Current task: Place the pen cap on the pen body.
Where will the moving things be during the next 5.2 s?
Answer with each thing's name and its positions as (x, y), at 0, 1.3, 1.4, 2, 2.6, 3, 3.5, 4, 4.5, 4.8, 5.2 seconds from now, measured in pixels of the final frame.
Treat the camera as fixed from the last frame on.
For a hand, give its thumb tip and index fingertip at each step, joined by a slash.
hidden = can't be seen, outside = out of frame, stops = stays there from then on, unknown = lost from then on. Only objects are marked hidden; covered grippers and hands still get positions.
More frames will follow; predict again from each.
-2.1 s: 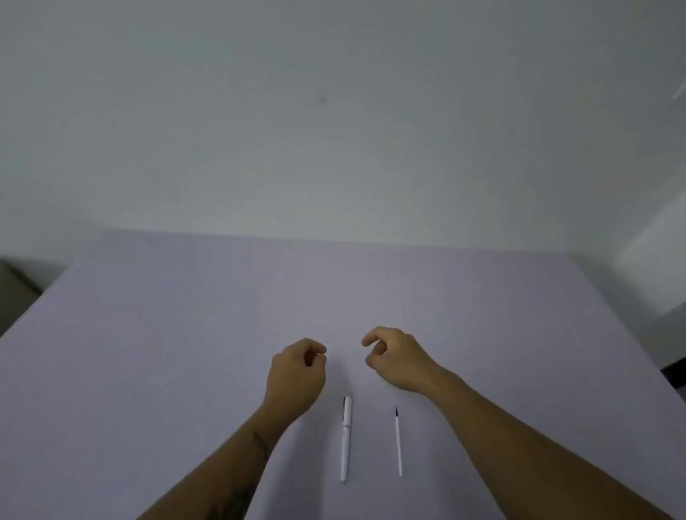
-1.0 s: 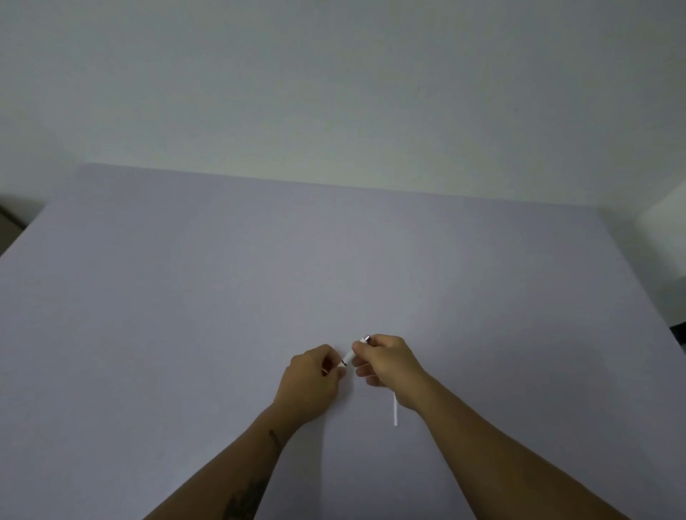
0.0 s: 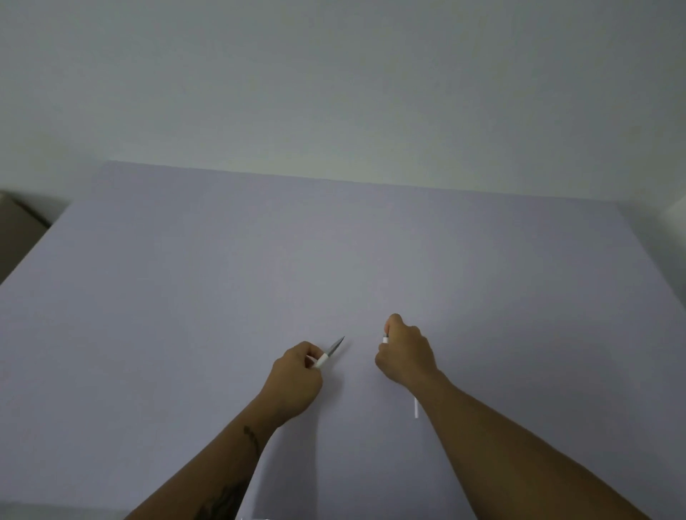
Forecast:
white pen barrel: (319, 362) (332, 355) (332, 356) (326, 366) (315, 366) (317, 366) (319, 368) (315, 368) stops
chrome pen tip section: (334, 346) (358, 333) (359, 333) (356, 342) (347, 343) (347, 339) (343, 343) stops
left hand: (312, 369)/(326, 364) (331, 351)/(339, 353) (331, 352)/(339, 355) (324, 360)/(333, 364) (320, 361)/(323, 359) (327, 361)/(326, 357) (323, 364)/(326, 363) (318, 362)/(321, 362) (321, 364)/(323, 360) stops
right hand: (387, 345)/(389, 336) (352, 327)/(345, 334) (354, 327)/(348, 335) (356, 340)/(344, 342) (351, 345)/(336, 339) (350, 344)/(339, 336) (346, 347)/(331, 341) (338, 346)/(326, 334) (339, 344)/(333, 342) (338, 343)/(334, 334) (339, 343)/(330, 333)

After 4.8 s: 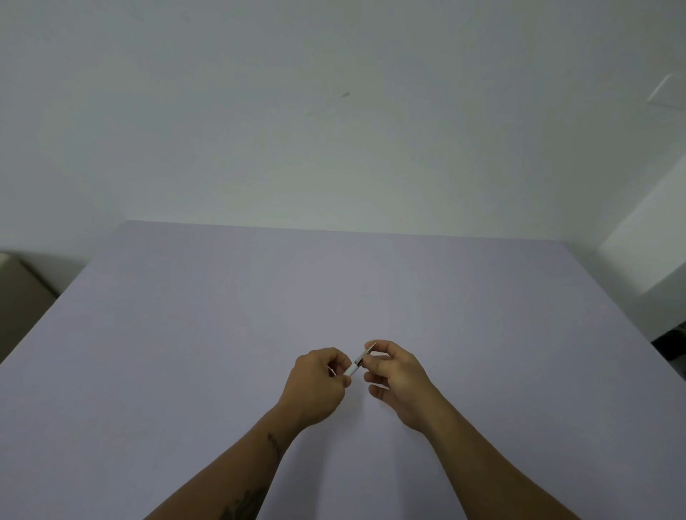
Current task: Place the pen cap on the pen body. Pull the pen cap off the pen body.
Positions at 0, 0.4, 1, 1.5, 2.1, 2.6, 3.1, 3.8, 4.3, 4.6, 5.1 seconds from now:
white pen barrel: (350, 370) (351, 369) (352, 369) (352, 370) (354, 374) (355, 374) (356, 376) (361, 373) (366, 374) (364, 384) (372, 370)
chrome pen tip section: (363, 356) (364, 355) (366, 354) (367, 355) (369, 360) (369, 360) (370, 362) (415, 332) (408, 382) (405, 388) (399, 398)
left hand: (347, 377)/(351, 372) (347, 376)/(352, 371) (346, 377)/(351, 372) (346, 376)/(351, 372) (347, 380)/(353, 375) (351, 381)/(356, 378) (347, 383)/(355, 380) (357, 380)/(359, 375) (364, 383)/(363, 377) (361, 391)/(361, 386) (370, 378)/(370, 372)
right hand: (364, 357)/(359, 350) (364, 357)/(356, 349) (368, 358)/(356, 354) (369, 360)/(356, 354) (366, 363)/(361, 354) (374, 363)/(359, 357) (372, 363)/(359, 360) (414, 333)/(408, 329) (409, 392)/(409, 381) (402, 393)/(409, 380) (381, 356)/(377, 359)

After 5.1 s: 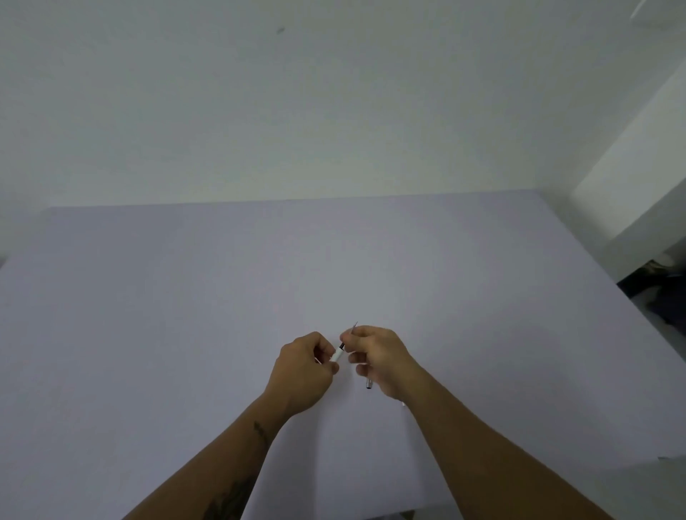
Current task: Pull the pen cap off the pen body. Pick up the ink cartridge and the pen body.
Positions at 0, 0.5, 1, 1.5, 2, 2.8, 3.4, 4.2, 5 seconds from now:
white pen barrel: (336, 356) (338, 354) (343, 357) (342, 372) (336, 383) (345, 358) (336, 352) (323, 378) (325, 367)
chrome pen tip section: (370, 382) (370, 382) (370, 382) (370, 382) (370, 382) (370, 382) (370, 382) hidden (359, 328)
white ink cartridge: (403, 403) (403, 403) (403, 403) (396, 375) (388, 369) (367, 323) (343, 337) (328, 359) (332, 360)
clear ink cartridge: (345, 341) (413, 381) hidden hidden hidden hidden hidden (411, 401) (411, 401)
left hand: (334, 365)/(333, 360) (334, 360)/(333, 359) (340, 364)/(341, 362) (339, 380)/(339, 373) (334, 392)/(333, 385) (346, 365)/(345, 360) (337, 358)/(336, 354) (320, 384)/(318, 381) (323, 375)/(321, 371)
right hand: (345, 339)/(341, 343) (415, 360)/(413, 362) (407, 361)/(407, 361) (397, 375)/(399, 371) (396, 377)/(396, 372) (376, 312)/(375, 323) (350, 341)/(347, 345) (360, 368)/(369, 371) (365, 328)/(356, 330)

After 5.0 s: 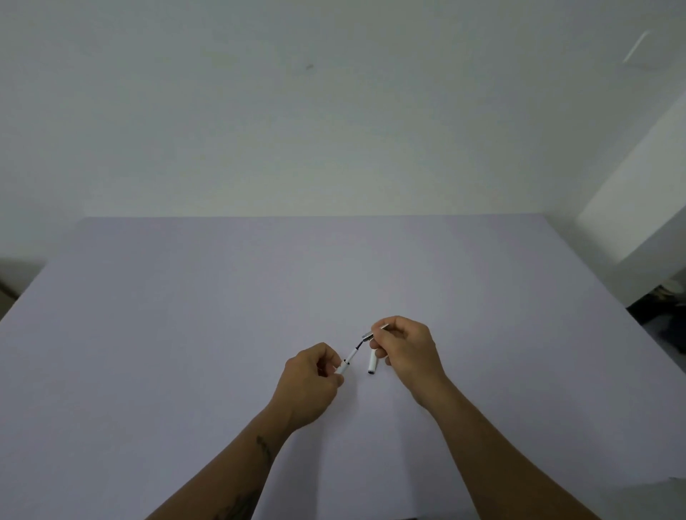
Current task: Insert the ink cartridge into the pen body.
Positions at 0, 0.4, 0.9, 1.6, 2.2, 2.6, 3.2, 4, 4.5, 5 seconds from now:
white pen barrel: (341, 369) (338, 359) (330, 362) (328, 363) (328, 356) (326, 355) (325, 356) (325, 342) (318, 344) (323, 347)
chrome pen tip section: (374, 332) (365, 334) (347, 351) (345, 352) (347, 346) (344, 345) (343, 350) (348, 334) (338, 335) (336, 334)
left hand: (339, 377)/(337, 372) (339, 365)/(338, 359) (330, 368)/(330, 363) (326, 369)/(327, 363) (327, 361)/(327, 356) (326, 360)/(326, 355) (327, 362)/(328, 356) (326, 347)/(329, 341) (317, 347)/(321, 342) (321, 352)/(324, 349)
right hand: (380, 332)/(371, 334) (369, 337)/(360, 336) (347, 345)/(349, 358) (351, 349)/(349, 352) (351, 343)/(351, 346) (346, 338)/(349, 340) (345, 346)/(353, 348) (354, 341)/(352, 335) (339, 343)/(341, 334) (334, 336)/(337, 330)

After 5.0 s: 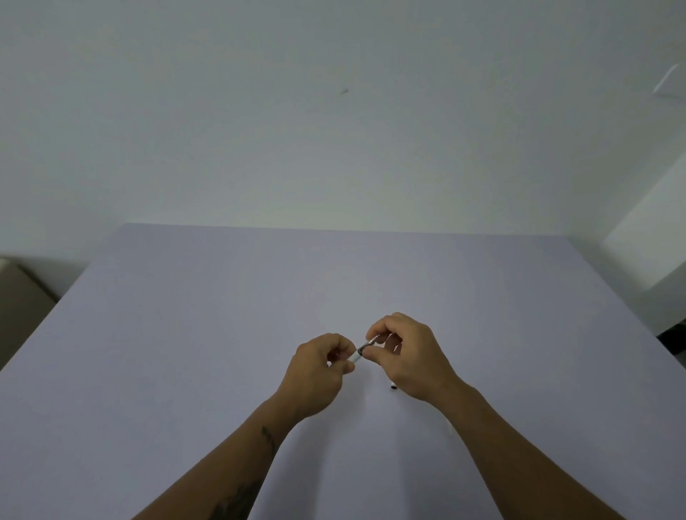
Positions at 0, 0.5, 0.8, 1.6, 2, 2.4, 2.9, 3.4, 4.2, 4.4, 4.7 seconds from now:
white pen barrel: (353, 358) (362, 380) (367, 382) (369, 386) (368, 384) (369, 385) (369, 387) (365, 388) (370, 386) (368, 384) (364, 380)
chrome pen tip section: (367, 345) (370, 340) (372, 339) (374, 343) (374, 341) (375, 345) (376, 345) (375, 348) (384, 348) (382, 344) (379, 339)
left hand: (350, 362)/(354, 359) (362, 368)/(371, 365) (366, 373)/(377, 368) (367, 376)/(377, 371) (367, 373)/(376, 369) (371, 375)/(376, 371) (371, 375)/(377, 373) (368, 377)/(374, 377) (376, 375)/(378, 373) (374, 373)/(376, 370) (371, 370)/(372, 366)
right hand: (365, 348)/(368, 342) (370, 341)/(361, 341) (369, 341)/(368, 347) (377, 340)/(365, 342) (373, 335)/(364, 337) (371, 338)/(373, 345) (370, 340)/(372, 347) (375, 338)/(365, 345) (378, 339)/(383, 352) (370, 336)/(390, 349) (384, 338)/(369, 335)

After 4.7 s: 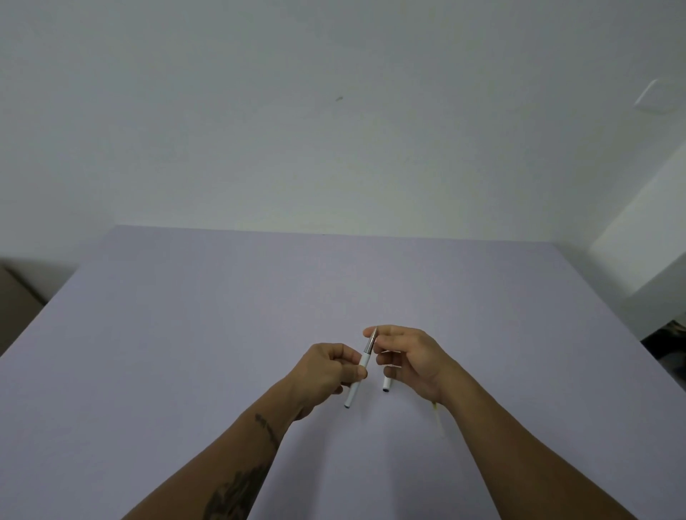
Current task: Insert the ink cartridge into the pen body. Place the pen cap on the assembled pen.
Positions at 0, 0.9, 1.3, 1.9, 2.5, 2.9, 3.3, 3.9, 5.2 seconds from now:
white pen barrel: (356, 382) (356, 382) (350, 384) (348, 386) (346, 379) (332, 394) (343, 392) (352, 378) (378, 363)
white pen cap: (388, 382) (388, 382) (388, 382) (388, 382) (388, 382) (389, 367) (383, 351) (384, 338) (399, 327)
chrome pen tip section: (371, 342) (372, 342) (369, 346) (370, 348) (359, 347) (346, 361) (358, 361) (369, 355) hidden
left hand: (363, 372)/(364, 368) (364, 371)/(364, 368) (359, 373)/(360, 370) (356, 375)/(359, 373) (352, 373)/(354, 372) (338, 387)/(340, 385) (349, 386)/(352, 385) (357, 374)/(359, 375) (365, 354)/(368, 345)
right hand: (376, 340)/(361, 337) (375, 343)/(359, 338) (363, 342)/(362, 349) (364, 346)/(360, 353) (402, 373)/(406, 384) (383, 368)/(393, 375) (386, 354)/(378, 360) (388, 335)/(375, 341) (388, 335)/(383, 343)

